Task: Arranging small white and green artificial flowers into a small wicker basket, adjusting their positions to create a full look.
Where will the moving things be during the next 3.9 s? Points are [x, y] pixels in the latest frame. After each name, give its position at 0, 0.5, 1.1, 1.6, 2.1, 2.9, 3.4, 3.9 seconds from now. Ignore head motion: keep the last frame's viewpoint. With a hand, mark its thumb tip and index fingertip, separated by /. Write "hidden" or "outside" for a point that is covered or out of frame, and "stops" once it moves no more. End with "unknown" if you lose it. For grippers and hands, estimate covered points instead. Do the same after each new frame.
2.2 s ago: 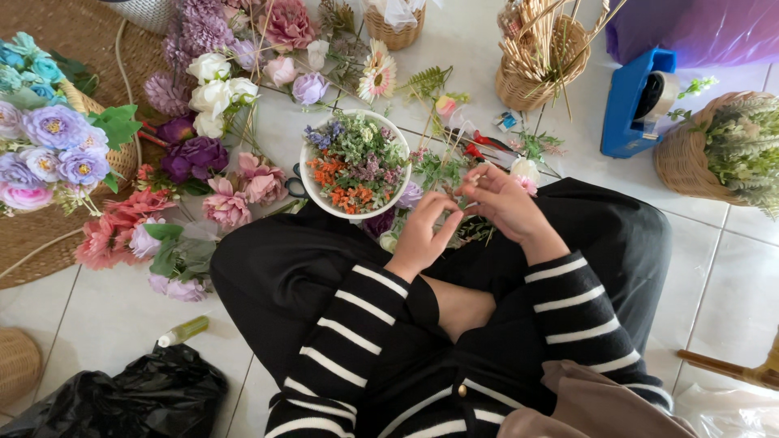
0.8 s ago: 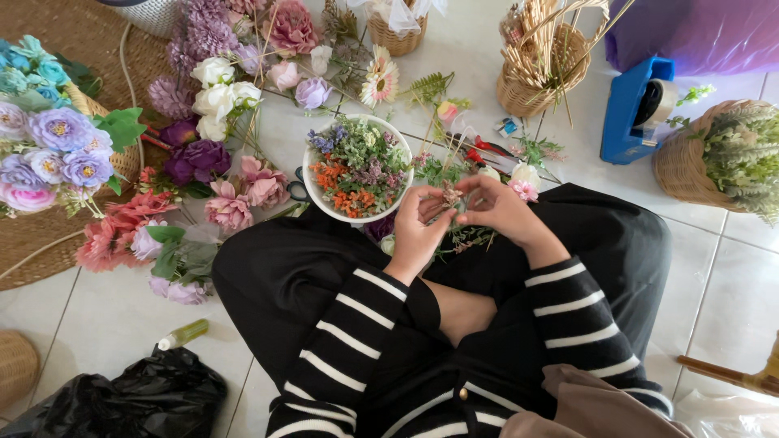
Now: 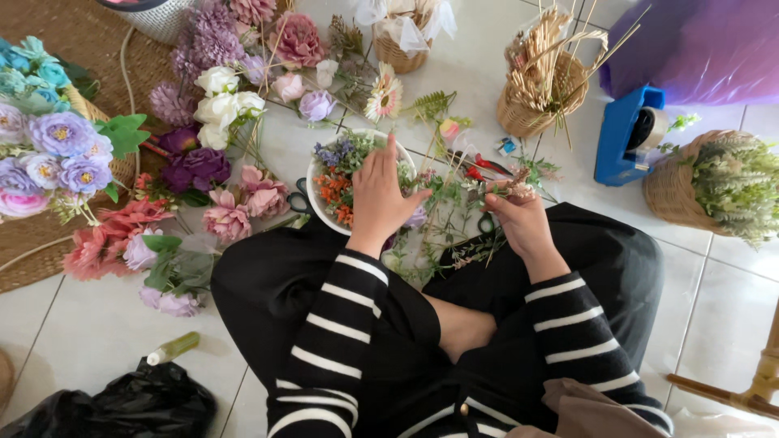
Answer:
small pink blossom sprig: [516, 190] [481, 140] [414, 141] [404, 152] [406, 177] [411, 182] [409, 180] hidden
left hand: [431, 192]/[390, 137] [417, 203]/[403, 177] [416, 204]/[401, 182] [414, 209]/[401, 184] [411, 221]/[401, 194] [408, 217]/[400, 194] [405, 220]/[394, 195] [408, 223]/[392, 192]
right hand: [488, 196]/[490, 187] [451, 152]/[460, 144] [404, 150]/[412, 144] [393, 162]/[416, 161] [405, 182]/[417, 180] [406, 190]/[405, 172] [407, 177]/[411, 175] [400, 186]/[396, 157]

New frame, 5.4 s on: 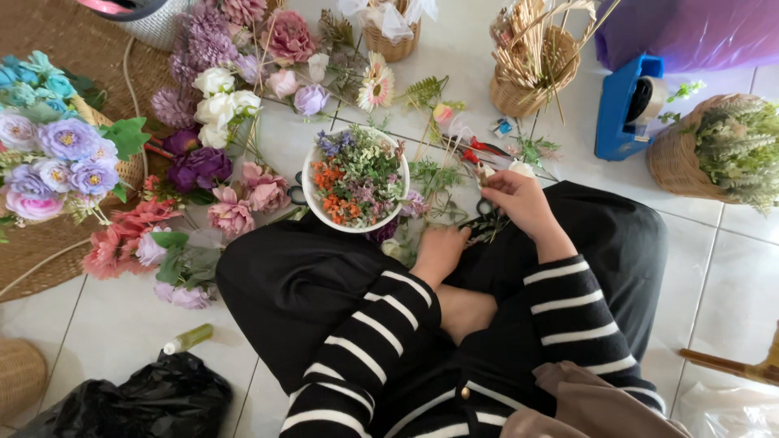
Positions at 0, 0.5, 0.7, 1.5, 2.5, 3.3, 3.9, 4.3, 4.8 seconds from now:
small pink blossom sprig: [486, 173] [486, 170] [483, 173] [486, 186] [482, 203] [485, 198] [461, 130] [402, 124] [393, 129]
left hand: [456, 238]/[461, 238] [470, 235]/[469, 235] [472, 231]/[464, 228] [460, 205]/[449, 190] [466, 217]/[469, 216] [463, 213]/[468, 209] [399, 156]/[401, 152] [385, 162]/[382, 157] [384, 170]/[376, 159]
right hand: [484, 192]/[488, 184] [484, 182]/[486, 171] [484, 185]/[487, 173] [465, 202]/[468, 195] [479, 224]/[471, 199] [465, 211]/[465, 191] [444, 144]/[450, 136] [401, 144]/[403, 138] [386, 148]/[397, 151]

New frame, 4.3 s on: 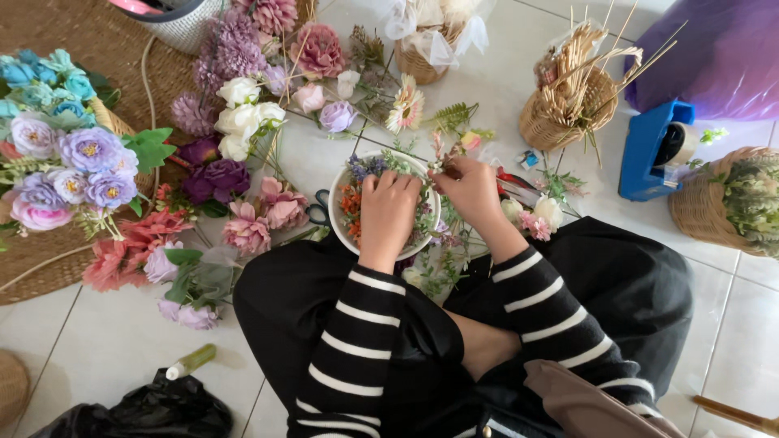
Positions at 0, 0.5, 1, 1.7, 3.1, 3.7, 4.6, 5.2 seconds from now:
small pink blossom sprig: [439, 156] [428, 158] [414, 186] [414, 191] hidden hidden hidden hidden
left hand: [420, 194]/[417, 188] [417, 201]/[409, 188] [406, 202]/[400, 194] [400, 199]/[394, 198] [392, 175]/[389, 170] [360, 192]/[363, 189] [360, 190]/[363, 186] [530, 276]/[516, 237]
right hand: [437, 175]/[440, 169] [418, 177]/[429, 181] [420, 187]/[420, 182] [416, 197]/[413, 185] [596, 171]/[600, 170] [555, 185]/[558, 184] [561, 190]/[560, 182] [529, 251]/[522, 233]

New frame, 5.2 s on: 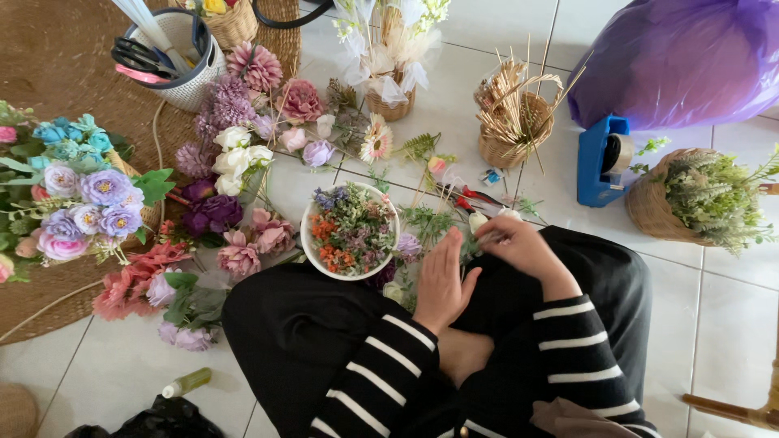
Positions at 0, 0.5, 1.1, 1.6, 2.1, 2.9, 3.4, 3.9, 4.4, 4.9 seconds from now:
pink and green sprig bunch: [526, 206] [523, 204] [523, 208] [462, 235] [472, 244] [427, 166] [396, 186] [383, 199] [383, 210] [380, 207]
left hand: [479, 267]/[460, 232] [478, 286]/[473, 286] [450, 262]/[447, 258] [444, 251]/[443, 252] [458, 266]/[453, 259] [390, 217]/[383, 210] [385, 222]/[376, 220] [376, 227]/[368, 225] stops
right hand: [483, 250]/[475, 233] [519, 215]/[529, 198] [511, 214]/[515, 199] [453, 252]/[455, 235] [458, 261]/[457, 239] [408, 176]/[416, 166] [383, 184]/[371, 182] [387, 189]/[367, 197] [384, 205]/[368, 207] [389, 217]/[378, 199]

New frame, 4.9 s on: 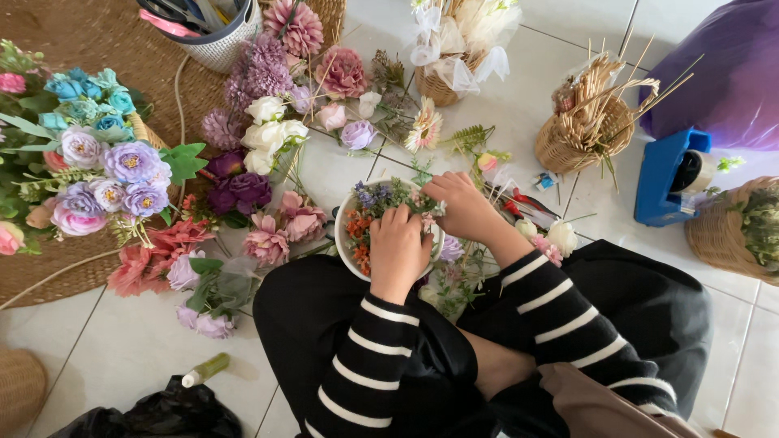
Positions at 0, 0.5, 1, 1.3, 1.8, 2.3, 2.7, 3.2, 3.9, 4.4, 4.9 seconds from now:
small pink bud stem: hidden hidden hidden hidden hidden hidden [497, 192] [462, 203] [431, 215] hidden hidden
left hand: [430, 232]/[416, 228] [430, 237]/[416, 230] [429, 239]/[415, 221] [409, 222]/[395, 206] [383, 214]/[395, 196] [422, 221]/[414, 192] [428, 227]/[440, 189] [414, 217]/[417, 210] [408, 215]/[412, 212] [393, 199]/[394, 191] [363, 195]/[365, 188]
right hand: [437, 220]/[429, 200] [434, 219]/[414, 200] [434, 226]/[423, 198] [439, 216]/[431, 204] [429, 224]/[414, 191] [454, 217]/[451, 209] [495, 200]/[495, 192] [454, 215]/[455, 201] [436, 226]/[432, 211] [433, 223]/[435, 214] [425, 215]/[430, 212]

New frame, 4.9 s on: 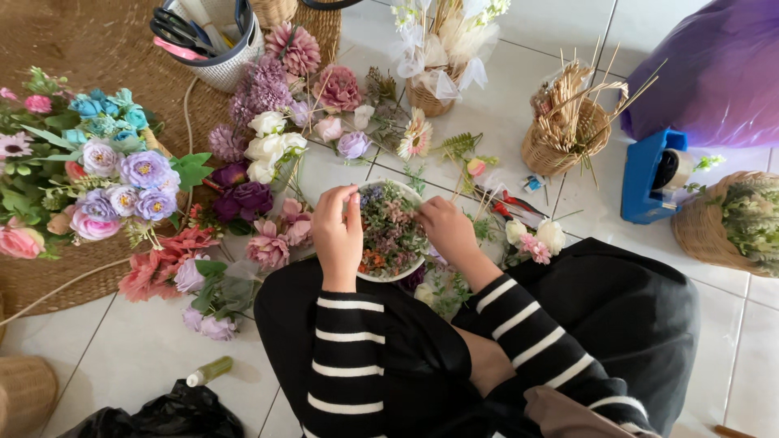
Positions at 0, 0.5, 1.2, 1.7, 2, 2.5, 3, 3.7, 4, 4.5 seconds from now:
green sprig with white tips: [414, 175] [414, 175] [424, 188] [502, 208] [466, 229] [320, 222] [323, 222] [346, 219] [358, 217] [377, 214]
left hand: [355, 195]/[357, 189] [408, 211]/[412, 203] [305, 194]/[302, 187] [360, 225]/[358, 228] [453, 260]/[447, 233] [343, 232]/[329, 231] [340, 226]/[328, 226] [356, 223]/[343, 219] [370, 220]/[359, 217] [382, 222]/[373, 219]
right hand: [417, 217]/[422, 215] [421, 221]/[419, 201] [425, 210]/[426, 210] [508, 224]/[520, 205] [474, 256]/[474, 235] [474, 254]/[471, 240] [479, 247]/[475, 238] [488, 243]/[483, 236] stops

